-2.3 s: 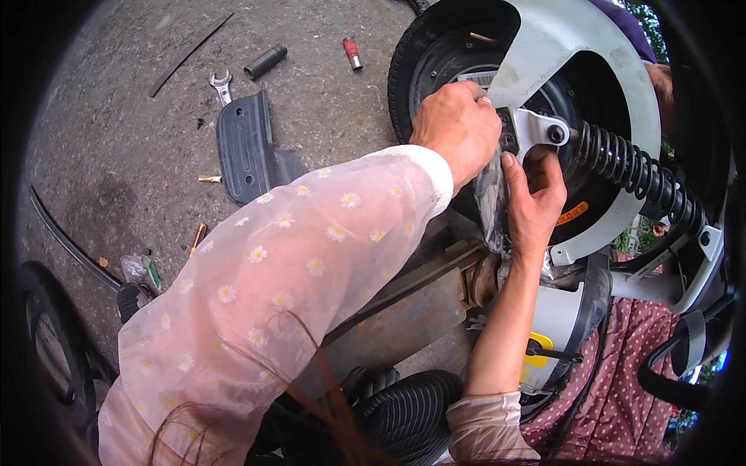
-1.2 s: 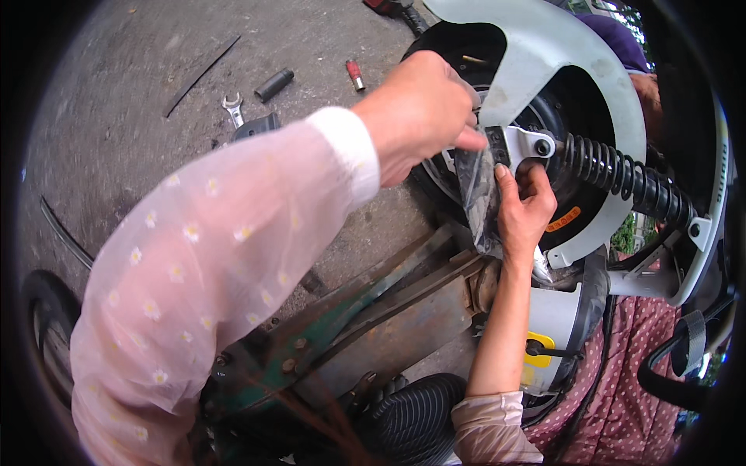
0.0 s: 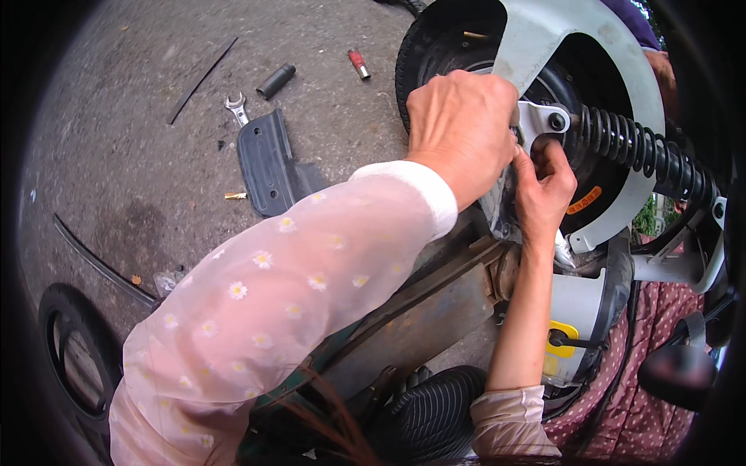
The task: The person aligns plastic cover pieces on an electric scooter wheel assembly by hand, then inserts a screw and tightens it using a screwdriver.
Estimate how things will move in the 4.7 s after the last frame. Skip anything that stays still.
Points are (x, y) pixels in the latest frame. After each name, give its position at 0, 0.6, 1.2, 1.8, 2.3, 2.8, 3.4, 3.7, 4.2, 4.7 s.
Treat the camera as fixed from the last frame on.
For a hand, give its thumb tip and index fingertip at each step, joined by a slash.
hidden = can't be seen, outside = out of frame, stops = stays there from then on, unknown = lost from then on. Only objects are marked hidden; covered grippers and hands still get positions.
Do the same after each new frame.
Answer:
dusty dark grey plastic cover: (500, 200) (498, 205) (490, 195) (473, 182) (478, 183) (447, 165) (457, 169) (454, 167) (458, 168) (463, 169)
left hand: (500, 130)/(496, 117) (502, 134)/(503, 126) (496, 141)/(495, 134) (475, 135)/(479, 124) (469, 128)/(468, 118) (457, 127)/(462, 115) (469, 129)/(471, 120) (467, 125)/(466, 114) (470, 130)/(469, 120) (481, 123)/(484, 113)
right hand: (514, 147)/(529, 151) (512, 149)/(527, 152) (510, 146)/(527, 159) (497, 151)/(510, 154) (504, 162)/(517, 161) (452, 177)/(450, 190) (461, 178)/(450, 200) (461, 173)/(448, 203) (467, 173)/(447, 201) (473, 172)/(453, 193)

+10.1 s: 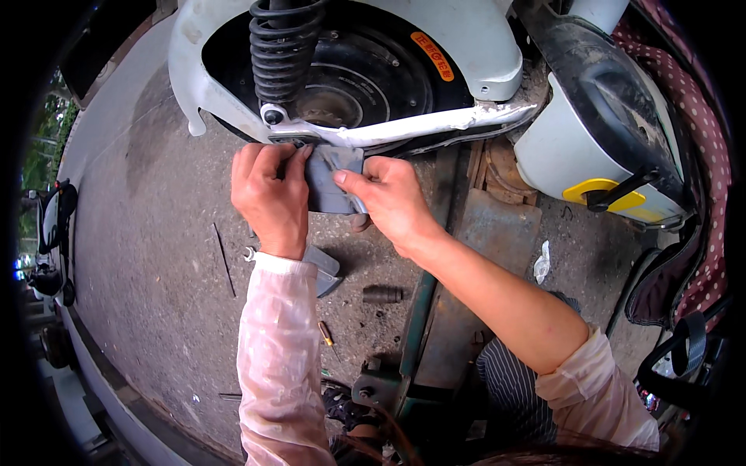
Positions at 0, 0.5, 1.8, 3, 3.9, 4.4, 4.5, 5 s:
dusty dark grey plastic cover: (329, 179) (332, 179) (334, 182) (331, 182) (327, 187) (319, 194) (317, 195) (321, 186)
left hand: (302, 151)/(289, 152) (299, 150)/(296, 148) (307, 151)/(293, 154) (315, 147)/(289, 145) (301, 155)/(288, 160) (290, 164)/(280, 164) (287, 164)/(279, 165) (297, 149)/(275, 139)
right hand: (336, 174)/(356, 199) (336, 174)/(354, 198) (338, 174)/(354, 198) (338, 175)/(357, 198) (338, 184)/(355, 194) (329, 200)/(345, 204) (326, 201)/(344, 207) (342, 186)/(350, 200)

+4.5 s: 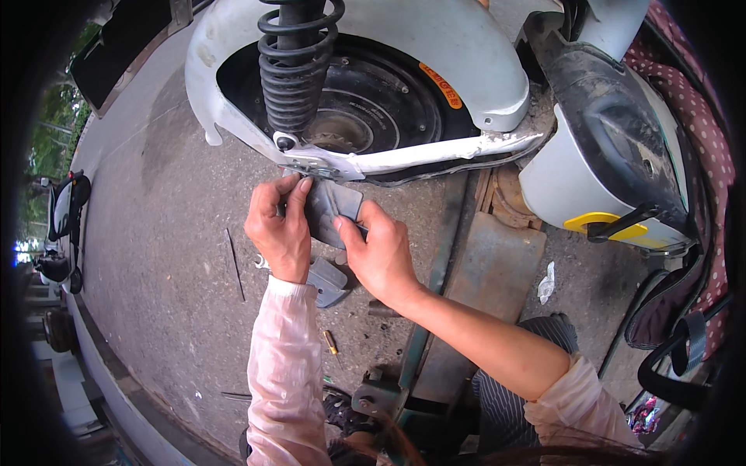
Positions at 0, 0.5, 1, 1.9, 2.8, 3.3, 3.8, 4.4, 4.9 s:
dusty dark grey plastic cover: (329, 212) (333, 204) (329, 205) (326, 214) (335, 201) (343, 201) stops
left hand: (301, 182)/(294, 182) (311, 167)/(290, 157) (304, 176)/(258, 165) (309, 186)/(278, 165) (312, 171)/(281, 180) (320, 168)/(306, 178) stops
right hand: (337, 219)/(354, 225) (352, 205)/(360, 218) (350, 205)/(368, 210) (348, 213)/(369, 219) (356, 194)/(375, 204) (353, 192)/(368, 203) stops

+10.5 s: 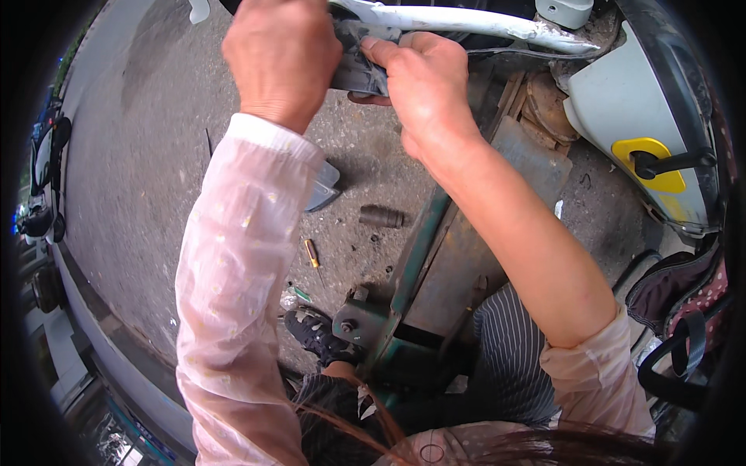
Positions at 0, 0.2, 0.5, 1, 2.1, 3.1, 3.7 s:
dusty dark grey plastic cover: (353, 58) (350, 58) (334, 56) (351, 63) (339, 70) (338, 59) (340, 53)
small metal screw: hidden hidden hidden hidden (199, 128) (291, 19) (287, 12)
left hand: (322, 15)/(317, 9) (324, 19)/(315, 17) (335, 4)/(322, 9) (318, 7)/(305, 8) (226, 127)/(225, 129) (287, 35)/(285, 22) (284, 21)/(285, 15)
right hand: (364, 45)/(385, 76) (370, 46)/(377, 60) (367, 42)/(369, 53) (374, 43)/(373, 52) (379, 54)/(374, 59) (370, 48)/(370, 57) (382, 40)/(381, 54)

